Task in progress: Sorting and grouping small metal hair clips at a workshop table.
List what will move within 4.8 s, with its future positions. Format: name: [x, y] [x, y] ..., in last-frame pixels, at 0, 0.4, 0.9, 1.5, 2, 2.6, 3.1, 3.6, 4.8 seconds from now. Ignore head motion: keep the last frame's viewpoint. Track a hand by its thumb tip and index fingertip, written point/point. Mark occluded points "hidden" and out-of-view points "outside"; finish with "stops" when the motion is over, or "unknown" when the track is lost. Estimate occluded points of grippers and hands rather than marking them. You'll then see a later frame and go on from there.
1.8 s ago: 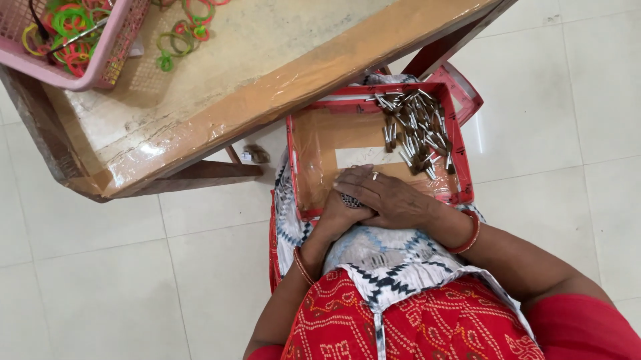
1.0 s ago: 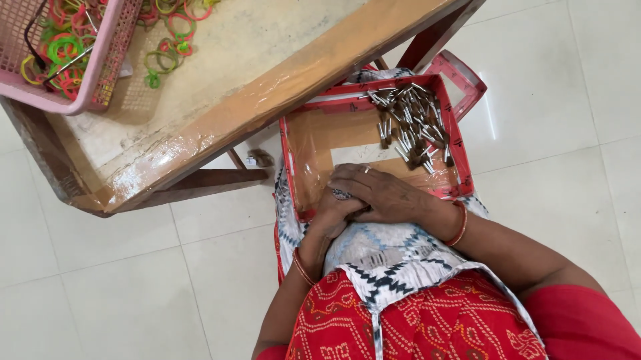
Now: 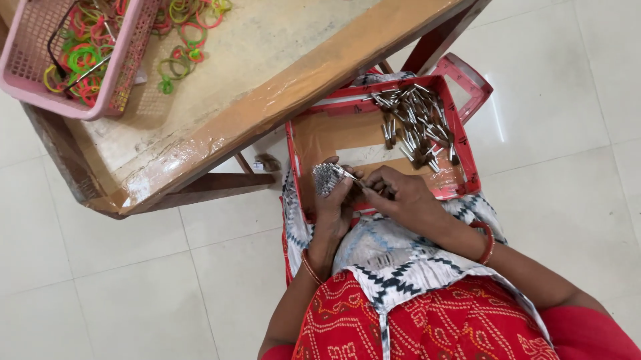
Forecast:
round bundle of metal pieces with brown bristles: [332, 180] [333, 181] [337, 185] [344, 190] [344, 192] [347, 187] [338, 185] [353, 178] [296, 40]
left hand: [349, 181]/[336, 158] [357, 185]/[340, 162] [361, 192]/[349, 170] [373, 198]/[354, 175] [365, 192]/[355, 170] [370, 193]/[355, 169] [370, 184]/[339, 165] [368, 179]/[347, 154] [350, 189]/[342, 163]
right hand: [368, 196]/[372, 188] [363, 196]/[368, 186] [375, 190]/[360, 176] [366, 190]/[357, 176] [345, 204]/[331, 173] [349, 205]/[329, 178] [355, 161]/[338, 169] [357, 156]/[348, 159] [274, 29]/[288, 20]

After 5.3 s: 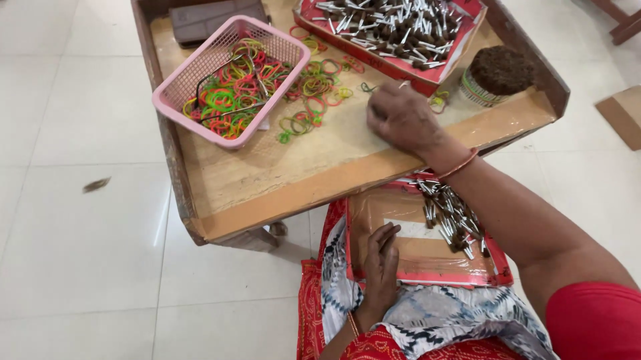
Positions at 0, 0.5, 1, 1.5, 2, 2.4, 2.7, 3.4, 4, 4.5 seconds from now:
round bundle of metal pieces with brown bristles: [381, 115] [394, 112] [412, 233] [412, 246] [426, 156] [391, 125] [397, 127] [388, 125] [384, 111] [418, 108]
left hand: [395, 248]/[390, 226] [394, 244]/[393, 225] [386, 244]/[388, 236] [391, 248]/[391, 243] [389, 242]/[391, 235] [396, 245]/[399, 240] [399, 246]/[404, 240] [398, 245]/[403, 241] [400, 246]/[405, 242] [385, 245]/[389, 243]
right hand: [372, 99]/[377, 95] [383, 111]/[388, 107] [404, 225]/[400, 231] [402, 237]/[400, 242] [414, 145]/[418, 140] [375, 120]/[383, 116] [381, 135]/[381, 120] [373, 133]/[377, 121] [374, 113]/[382, 110] [447, 172]/[449, 172]

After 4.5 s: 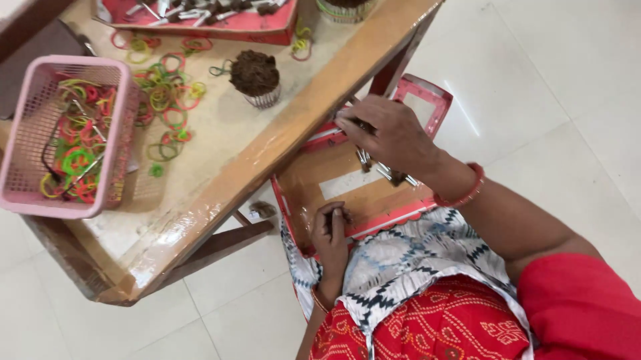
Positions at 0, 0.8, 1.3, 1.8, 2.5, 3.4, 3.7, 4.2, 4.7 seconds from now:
small bunch of metal pieces with brown bristles: hidden [355, 200] [344, 193] [342, 194] [336, 193] [339, 193] [338, 192] [332, 189] [336, 187]
left hand: [337, 210]/[342, 205] [363, 197]/[369, 191] [346, 188]/[357, 188] [347, 189]/[357, 183] [341, 188]/[351, 183] [343, 192]/[351, 187] [344, 189]/[351, 189] [334, 186]/[345, 181] [341, 184]/[348, 179]
right hand: [342, 126]/[348, 122] [385, 183]/[388, 177] [383, 162]/[373, 157] [378, 170]/[372, 165] [362, 171]/[364, 158] [361, 161]/[359, 153] [360, 195]/[359, 187] [369, 169]/[370, 161] [355, 135]/[357, 129]

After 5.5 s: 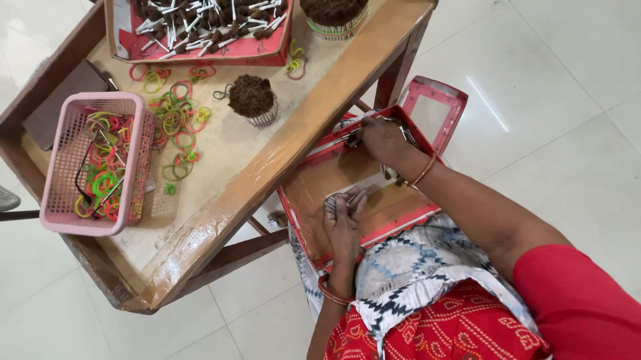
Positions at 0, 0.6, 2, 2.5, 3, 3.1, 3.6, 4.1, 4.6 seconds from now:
right hand: [365, 139]/[357, 133] [370, 188]/[370, 181] [375, 186]/[375, 174] [367, 215]/[353, 208] [365, 188]/[367, 185] [360, 202]/[356, 190] [362, 177]/[358, 168] [375, 154]/[373, 149] [359, 188]/[356, 182]

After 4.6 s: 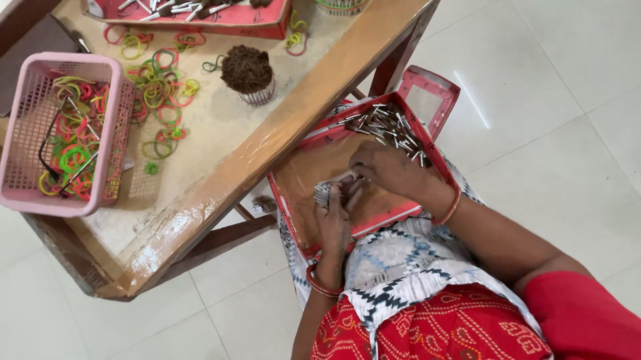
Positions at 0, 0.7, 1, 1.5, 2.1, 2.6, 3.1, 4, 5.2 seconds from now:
small bunch of metal pieces with brown bristles: [327, 194] [320, 198] [319, 196] [316, 195] [326, 195] [334, 193] [317, 196] [316, 197] [340, 201]
left hand: [333, 188]/[340, 184] [323, 189]/[333, 185] [324, 188]/[334, 182] [318, 189]/[327, 182] [334, 189]/[341, 184] [345, 191]/[351, 187] [322, 189]/[327, 182] [321, 191]/[326, 184] [349, 197]/[355, 195]
right hand: [357, 176]/[353, 170] [362, 171]/[356, 167] [361, 178]/[365, 169] [369, 179]/[366, 174] [374, 159]/[365, 155] [357, 201]/[357, 190] [366, 183]/[363, 180] [382, 165]/[362, 160] [369, 137]/[366, 134]

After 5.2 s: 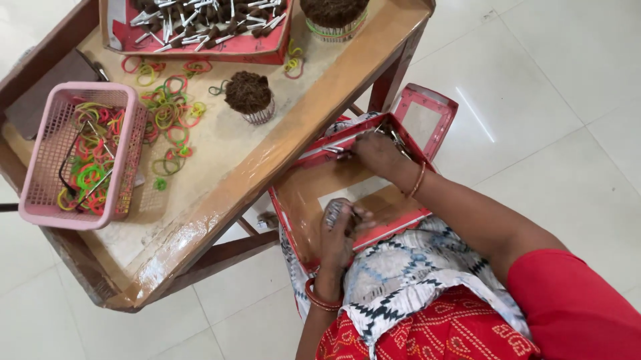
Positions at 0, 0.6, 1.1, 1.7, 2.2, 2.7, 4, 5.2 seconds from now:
small bunch of metal pieces with brown bristles: [337, 213] [315, 209] [335, 206] [323, 209] [321, 211] [328, 205] [328, 203] [321, 207]
left hand: [345, 208]/[351, 206] [315, 201]/[323, 197] [347, 204]/[349, 199] [328, 200]/[338, 197] [328, 201]/[337, 195] [337, 200]/[343, 193] [334, 197]/[344, 192] [329, 199]/[334, 192]
right hand: [364, 149]/[361, 147] [366, 178]/[360, 166] [355, 196]/[347, 192] [351, 172]/[355, 164] [333, 156]/[324, 150] [342, 198]/[336, 187] [360, 178]/[351, 177] [349, 175]/[354, 162]

